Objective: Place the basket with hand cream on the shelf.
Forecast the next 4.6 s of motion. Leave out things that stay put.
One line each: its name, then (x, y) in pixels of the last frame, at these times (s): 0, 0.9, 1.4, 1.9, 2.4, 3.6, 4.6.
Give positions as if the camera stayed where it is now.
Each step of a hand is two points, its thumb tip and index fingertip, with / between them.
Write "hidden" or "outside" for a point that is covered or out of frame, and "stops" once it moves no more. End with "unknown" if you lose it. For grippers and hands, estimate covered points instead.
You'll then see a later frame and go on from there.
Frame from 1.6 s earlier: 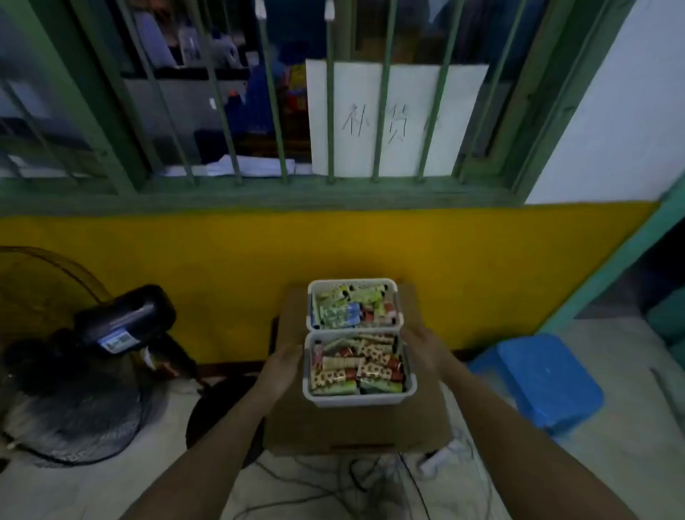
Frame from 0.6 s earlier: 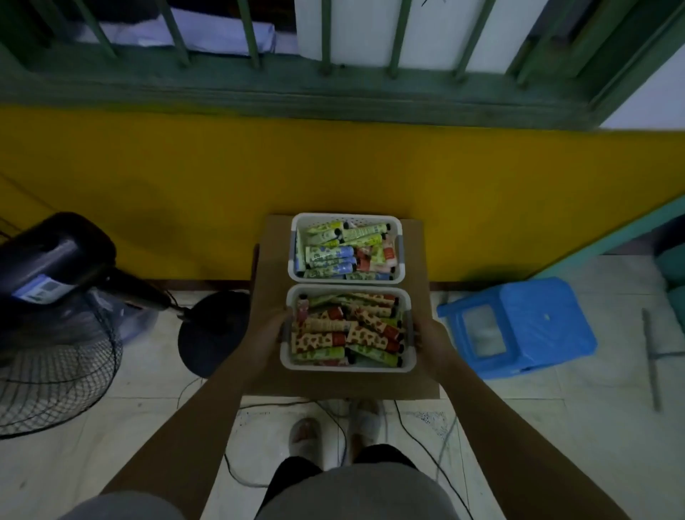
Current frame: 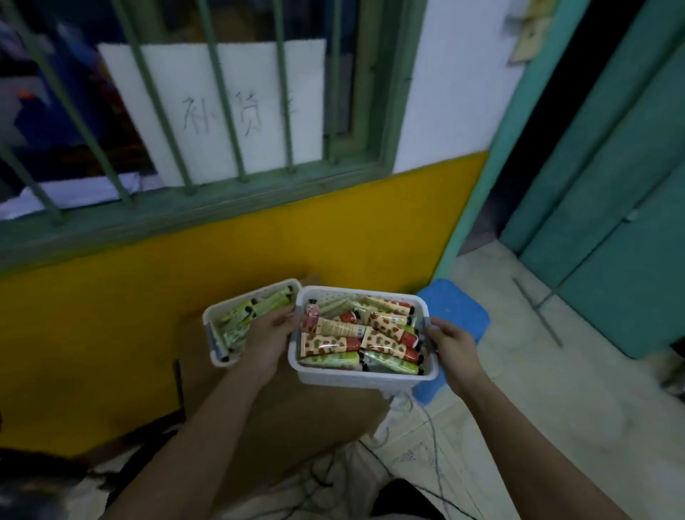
white basket of mostly red-patterned cream tubes: (364, 339) outside outside outside hidden hidden hidden
left hand: (301, 313)/(307, 307) outside outside outside unknown
right hand: (429, 328)/(419, 324) outside outside unknown

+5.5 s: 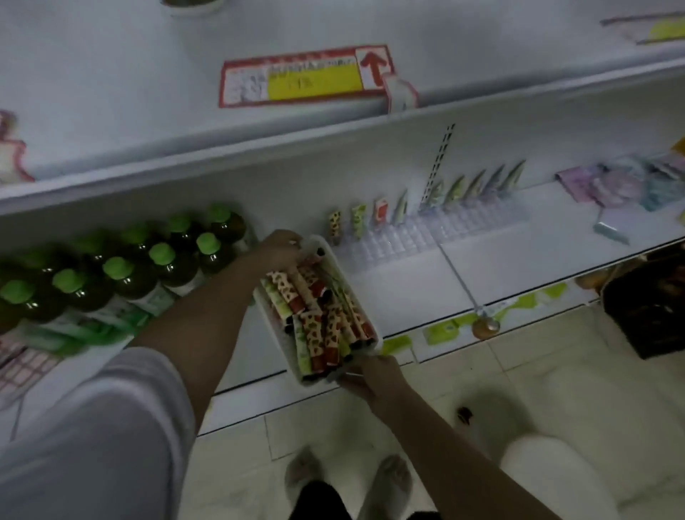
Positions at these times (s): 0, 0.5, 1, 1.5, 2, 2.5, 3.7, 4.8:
white basket of mostly red-patterned cream tubes: (316, 311) (298, 304) (302, 288) (306, 273) (277, 310) hidden hidden hidden
left hand: (306, 254)/(301, 240) (279, 340)/(273, 319) (277, 330)/(272, 297) (290, 310)/(270, 290) (25, 379)/(38, 371) unknown
right hand: (348, 365)/(343, 358) (352, 338)/(362, 320) (355, 320)/(344, 297) (347, 291)/(347, 281) (70, 374)/(108, 386) unknown

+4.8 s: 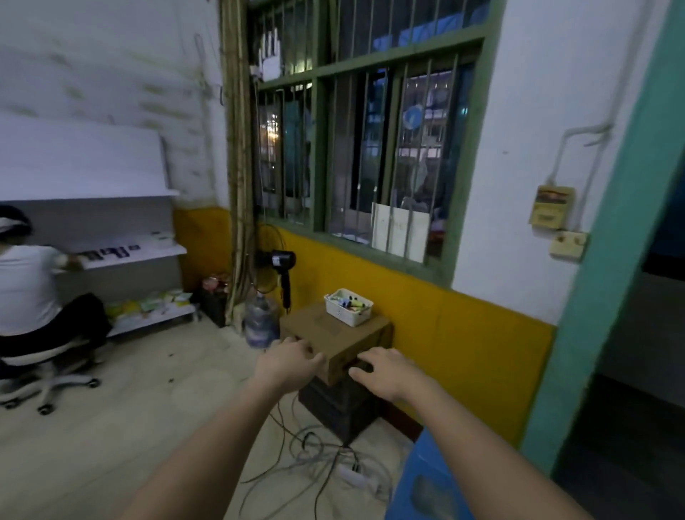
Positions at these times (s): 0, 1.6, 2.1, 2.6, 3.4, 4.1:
white basket of green and blue cream tubes: (348, 307) (347, 299) (352, 304) (357, 309) (484, 340) outside
left hand: (327, 351)/(312, 347) (325, 282)/(326, 283) unknown
right hand: (346, 366)/(358, 353) (359, 300)/(356, 301) unknown

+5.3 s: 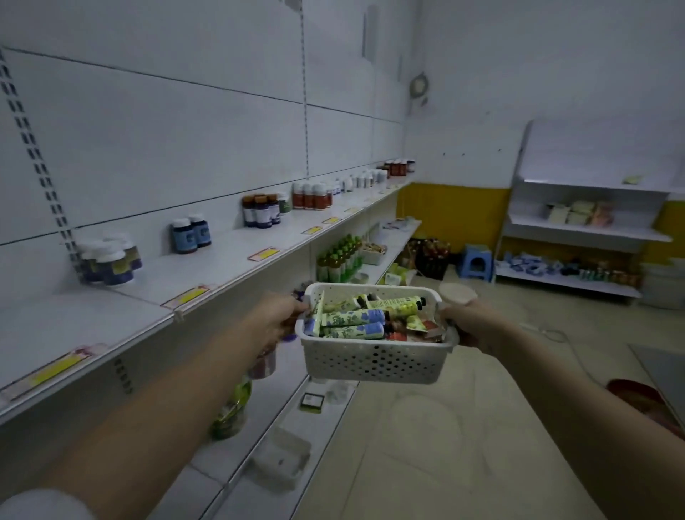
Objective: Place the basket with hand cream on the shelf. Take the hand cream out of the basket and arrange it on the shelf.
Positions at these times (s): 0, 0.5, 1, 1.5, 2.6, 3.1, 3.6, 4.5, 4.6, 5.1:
white basket of green and blue cream tubes: (375, 331) (415, 279) (429, 255) (430, 243) (404, 232) (400, 232) (390, 242) (378, 237) stops
left hand: (310, 309)/(310, 313) (375, 241)/(375, 245) (406, 221)/(407, 222) (412, 211)/(413, 212) (401, 203)/(401, 205) unknown
right hand: (437, 313)/(441, 317) (453, 251)/(452, 259) (462, 224)/(463, 230) (456, 215)/(456, 221) (429, 203)/(430, 204) (421, 203)/(424, 204) (415, 218)/(413, 218) (408, 222)/(408, 224) stops

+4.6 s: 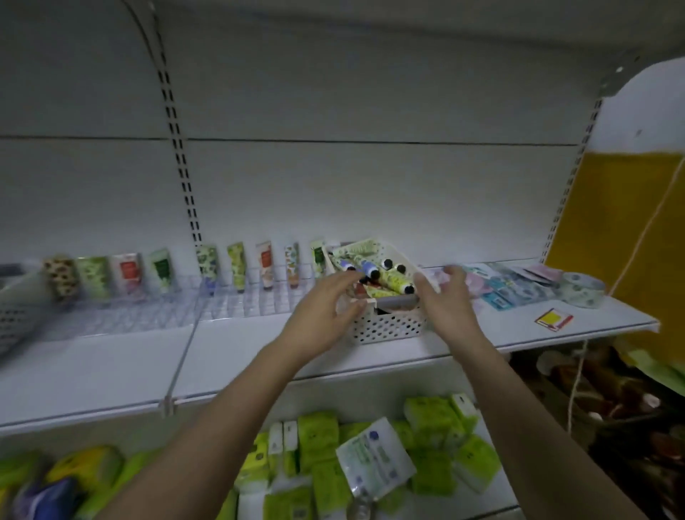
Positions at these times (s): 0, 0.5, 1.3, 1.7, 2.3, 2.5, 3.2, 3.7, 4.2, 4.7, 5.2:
white basket of green and blue cream tubes: (377, 292) (371, 284) (378, 287) (387, 286) (385, 287) (391, 279) stops
left hand: (363, 299)/(366, 273) (348, 304)/(345, 283) (362, 312)/(359, 290) (371, 309)/(369, 293) (372, 311)/(364, 282) (321, 292)/(310, 261) outside outside outside outside outside
right hand: (417, 273)/(438, 268) (401, 286)/(422, 274) (390, 291)/(411, 283) (399, 292)/(425, 278) (396, 288)/(418, 270) (347, 234)/(359, 234) (13, 268)/(8, 278) outside outside outside outside

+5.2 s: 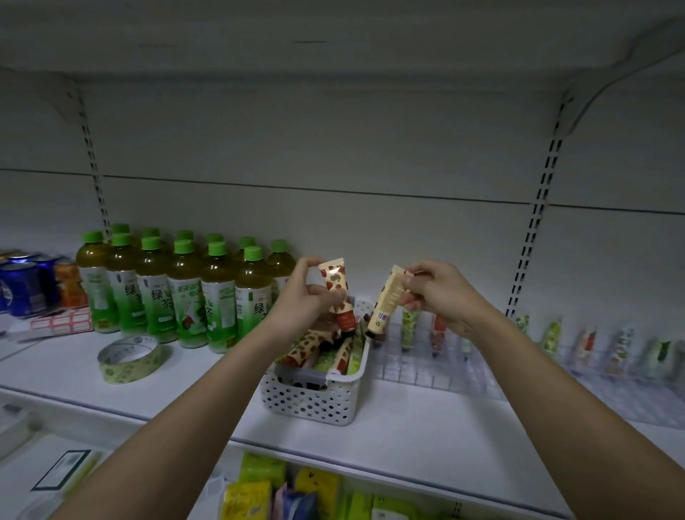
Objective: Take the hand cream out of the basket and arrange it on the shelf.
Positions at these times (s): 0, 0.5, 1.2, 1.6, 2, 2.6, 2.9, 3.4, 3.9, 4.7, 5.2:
cream-colored hand cream tube with red spots: (338, 295) (377, 299) (385, 308) (384, 318) (384, 325) (388, 318) (388, 318) (388, 318) (388, 318) (388, 318) hidden
cream-colored hand cream tube with red spots: (386, 302) (424, 308) (411, 291) (411, 291) (409, 293) (399, 298) (398, 318) (401, 321) (400, 320) (399, 322) hidden
left hand: (344, 296)/(330, 267) (372, 286)/(373, 274) (383, 293)/(387, 289) (380, 298)/(387, 296) (392, 308)/(390, 295) (407, 331)/(408, 325) (427, 383)/(419, 350) (434, 384)/(429, 368) (437, 383)/(430, 369) (433, 388)/(427, 350) (317, 351)/(303, 351)
right hand: (407, 280)/(399, 277) (428, 276)/(423, 270) (421, 274)/(413, 274) (420, 273)/(412, 272) (417, 276)/(411, 275) (401, 287)/(394, 286) (399, 302)/(397, 302) (401, 300)/(401, 302) (404, 299)/(405, 305) (404, 292)/(399, 285) (345, 313)/(348, 320)

